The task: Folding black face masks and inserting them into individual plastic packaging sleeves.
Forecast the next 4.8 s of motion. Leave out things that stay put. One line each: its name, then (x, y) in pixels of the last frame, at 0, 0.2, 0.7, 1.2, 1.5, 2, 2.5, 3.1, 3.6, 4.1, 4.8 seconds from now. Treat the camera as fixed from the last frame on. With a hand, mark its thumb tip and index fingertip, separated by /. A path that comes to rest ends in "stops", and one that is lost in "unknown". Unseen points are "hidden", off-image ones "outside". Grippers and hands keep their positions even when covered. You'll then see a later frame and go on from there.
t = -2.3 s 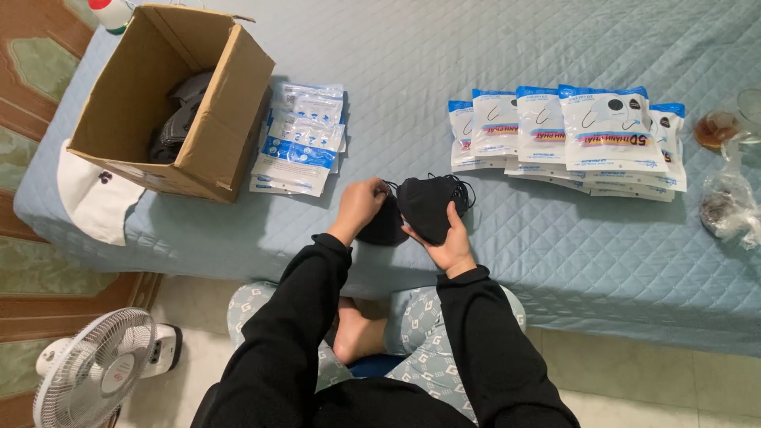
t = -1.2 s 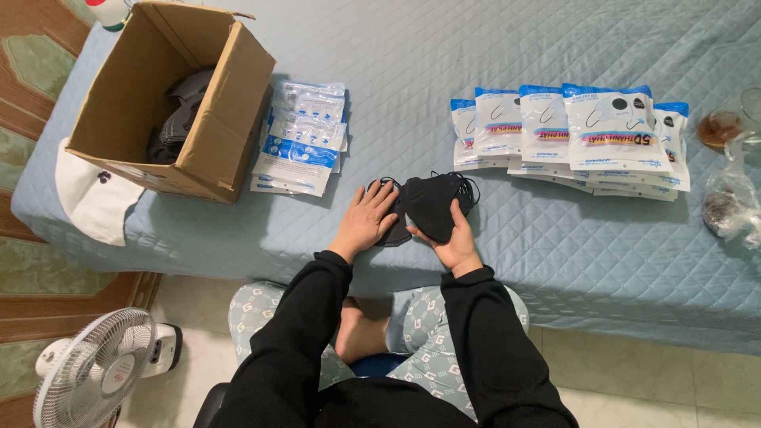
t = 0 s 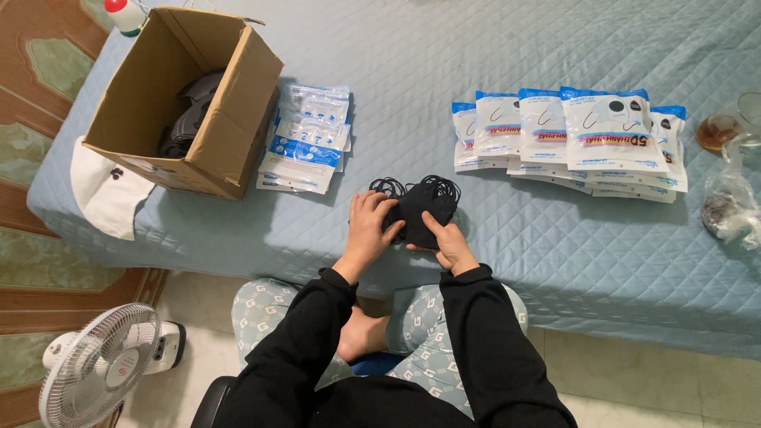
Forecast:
stack of black face masks: (428, 212) (428, 212) (427, 212) (425, 213) (425, 214) (428, 215) (429, 211) (451, 201) (443, 202) (435, 204) (432, 206)
black face mask: hidden hidden hidden hidden hidden (412, 211) (412, 213) (379, 214) (381, 214) (391, 214) (392, 207)
left hand: (403, 221)/(396, 203) (403, 222)/(395, 200) (402, 223)/(396, 201) (401, 223)/(395, 201) (401, 226)/(396, 208) (398, 225)/(396, 219) (399, 226)/(396, 212) (363, 215)/(364, 200) (368, 219)/(366, 202) (391, 219)/(389, 216) (394, 207)/(400, 188)
right hand: (421, 209)/(413, 225) (418, 208)/(414, 228) (414, 206)/(419, 233) (416, 210)/(413, 230) (417, 212)/(412, 222) (418, 211)/(411, 221) (436, 205)/(424, 211) (463, 195)/(449, 198) (457, 196)/(440, 198) (449, 195)/(427, 199) (447, 197)/(428, 198)

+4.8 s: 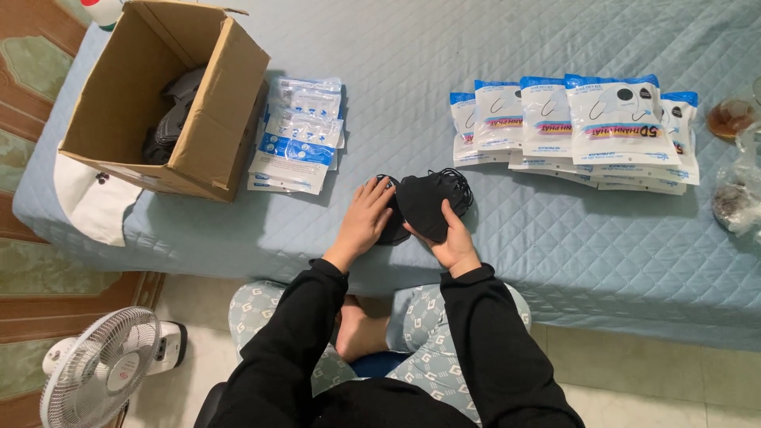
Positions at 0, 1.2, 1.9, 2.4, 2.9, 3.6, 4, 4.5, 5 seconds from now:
stack of black face masks: (428, 204) (429, 208) (449, 200) (445, 202) (435, 203) (425, 206) (422, 210) (435, 208) (430, 214)
black face mask: hidden (412, 215) (376, 206) (375, 221) (367, 228) (361, 227) stops
left hand: (389, 207)/(394, 187) (394, 222)/(392, 216) (349, 211)/(350, 200) (350, 216)/(353, 205) (375, 238)/(355, 196) (384, 243)/(364, 199) (383, 243)/(374, 210) (384, 242)/(376, 211) (385, 225)/(372, 202)
right hand: (443, 196)/(424, 196) (428, 204)/(420, 216) (462, 192)/(445, 201) (457, 194)/(442, 197) (447, 195)/(427, 194) (435, 203)/(423, 201) (434, 204)/(420, 203) (449, 199)/(429, 198) (455, 203)/(424, 207)

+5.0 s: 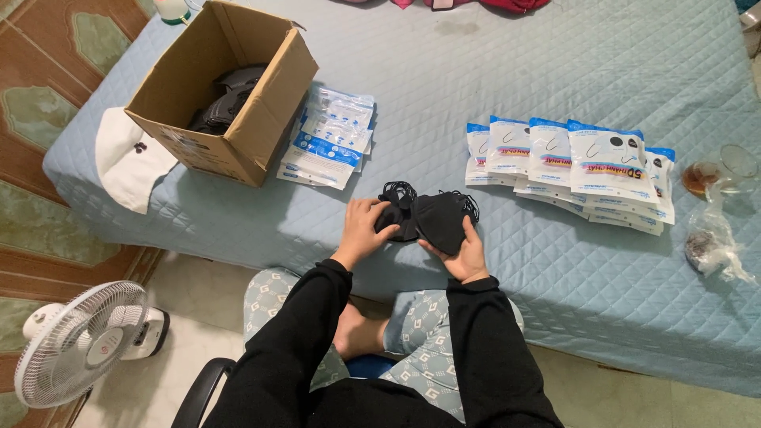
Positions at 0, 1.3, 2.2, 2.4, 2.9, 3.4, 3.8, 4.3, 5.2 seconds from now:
black face mask: hidden hidden hidden (424, 215) (419, 221) (390, 215) (390, 215) (401, 215) (390, 213)
left hand: (398, 227)/(389, 205) (408, 223)/(404, 206) (412, 235)/(405, 215) (412, 236)/(406, 219) (402, 222)/(405, 213) (366, 209)/(368, 202) (369, 211)/(363, 199) (392, 216)/(393, 216) (385, 223)/(371, 184)
right hand: (466, 211)/(437, 214) (442, 216)/(425, 220) (436, 217)/(425, 228) (436, 217)/(425, 228) (444, 211)/(431, 224) (467, 208)/(455, 209) (468, 208)/(455, 209) (467, 207)/(453, 208) (467, 205)/(450, 206)

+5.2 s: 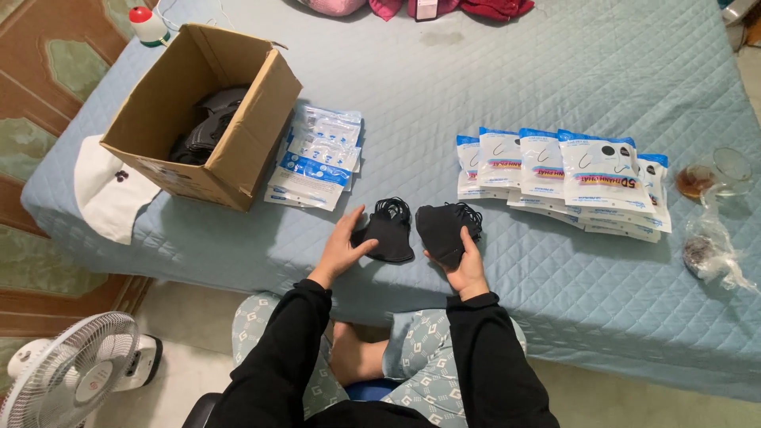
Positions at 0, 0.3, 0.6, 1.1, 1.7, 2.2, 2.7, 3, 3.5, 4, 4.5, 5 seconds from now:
stack of black face masks: (444, 232) (442, 232) (434, 234) (428, 237) (441, 232) (426, 234) (425, 238) (423, 239) (426, 239) (452, 224) (450, 227) (438, 230)
black face mask: hidden hidden hidden hidden hidden hidden (420, 237) (417, 238) (411, 233) (394, 233) (388, 237) (386, 240)
left hand: (379, 245)/(363, 205) (388, 265)/(375, 214) (389, 268)/(378, 215) (388, 268)/(379, 217) (389, 266)/(380, 222) (382, 243)/(375, 214) (398, 243)/(391, 221) (397, 245)/(389, 221) (394, 247)/(390, 241) (374, 233)/(376, 222) (364, 241)/(368, 227) (377, 248)/(360, 211)
right hand: (463, 222)/(445, 223) (461, 223)/(443, 219) (451, 231)/(436, 225) (446, 235)/(432, 228) (462, 227)/(446, 219) (441, 240)/(426, 230) (432, 242)/(418, 243) (429, 241)/(416, 250) (432, 242)/(423, 238) (455, 231)/(450, 227) (454, 232)/(451, 224) (445, 237)/(444, 225)

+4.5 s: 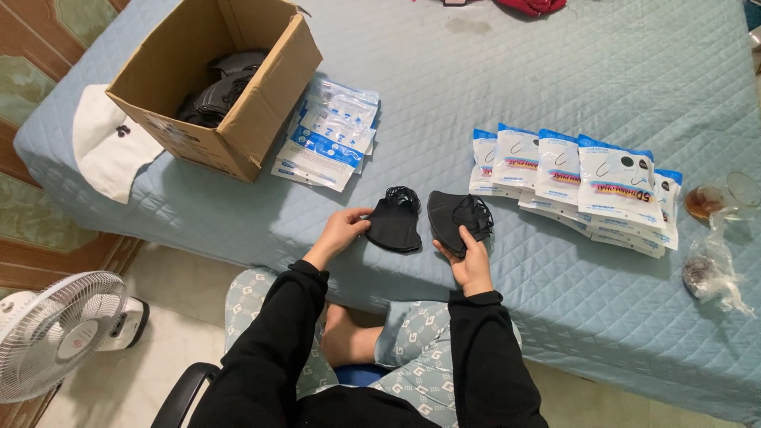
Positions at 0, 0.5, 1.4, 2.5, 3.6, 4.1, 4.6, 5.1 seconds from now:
stack of black face masks: (458, 220) (444, 222) (438, 226) (432, 228) (449, 221) stops
black face mask: hidden hidden hidden (420, 225) (378, 191) (393, 219) (406, 224) (406, 224)
left hand: (369, 225)/(374, 211) (382, 234)/(368, 194) (390, 253)/(390, 210) (405, 233)/(396, 196) (354, 189)/(352, 187) (403, 240)/(397, 242) (408, 228)/(412, 205) (404, 255)/(404, 214)
right hand: (461, 226)/(458, 217) (451, 230)/(450, 218) (442, 231)/(439, 218) (440, 234)/(430, 225) (453, 227)/(452, 218) stops

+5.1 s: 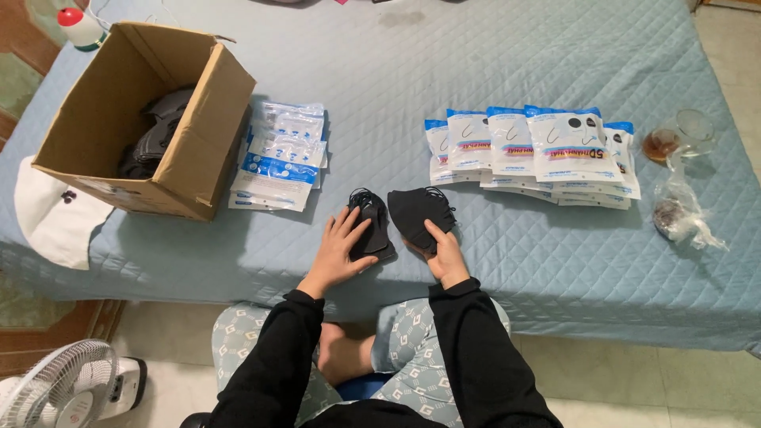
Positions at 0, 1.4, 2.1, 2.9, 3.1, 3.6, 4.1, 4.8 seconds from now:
stack of black face masks: (420, 215) (420, 216) (393, 231) (402, 227) (402, 228) (402, 228) (414, 226) (425, 215)
black face mask: (420, 215) (420, 216) (389, 232) (398, 228) (398, 229) (396, 228) (386, 228) (366, 235)
left hand: (379, 259)/(371, 219) (382, 259)/(377, 230) (382, 262)/(359, 219) (376, 233)/(365, 208) (373, 232)/(362, 212) (366, 235)/(357, 219) (358, 233)/(358, 225) (334, 237)/(339, 227)
right hand: (425, 220)/(422, 212) (427, 219)/(422, 213) (399, 238)/(397, 224) (406, 233)/(402, 218) (408, 231)/(407, 218) (406, 231)/(402, 220) (416, 224)/(413, 217) (433, 216)/(424, 215)

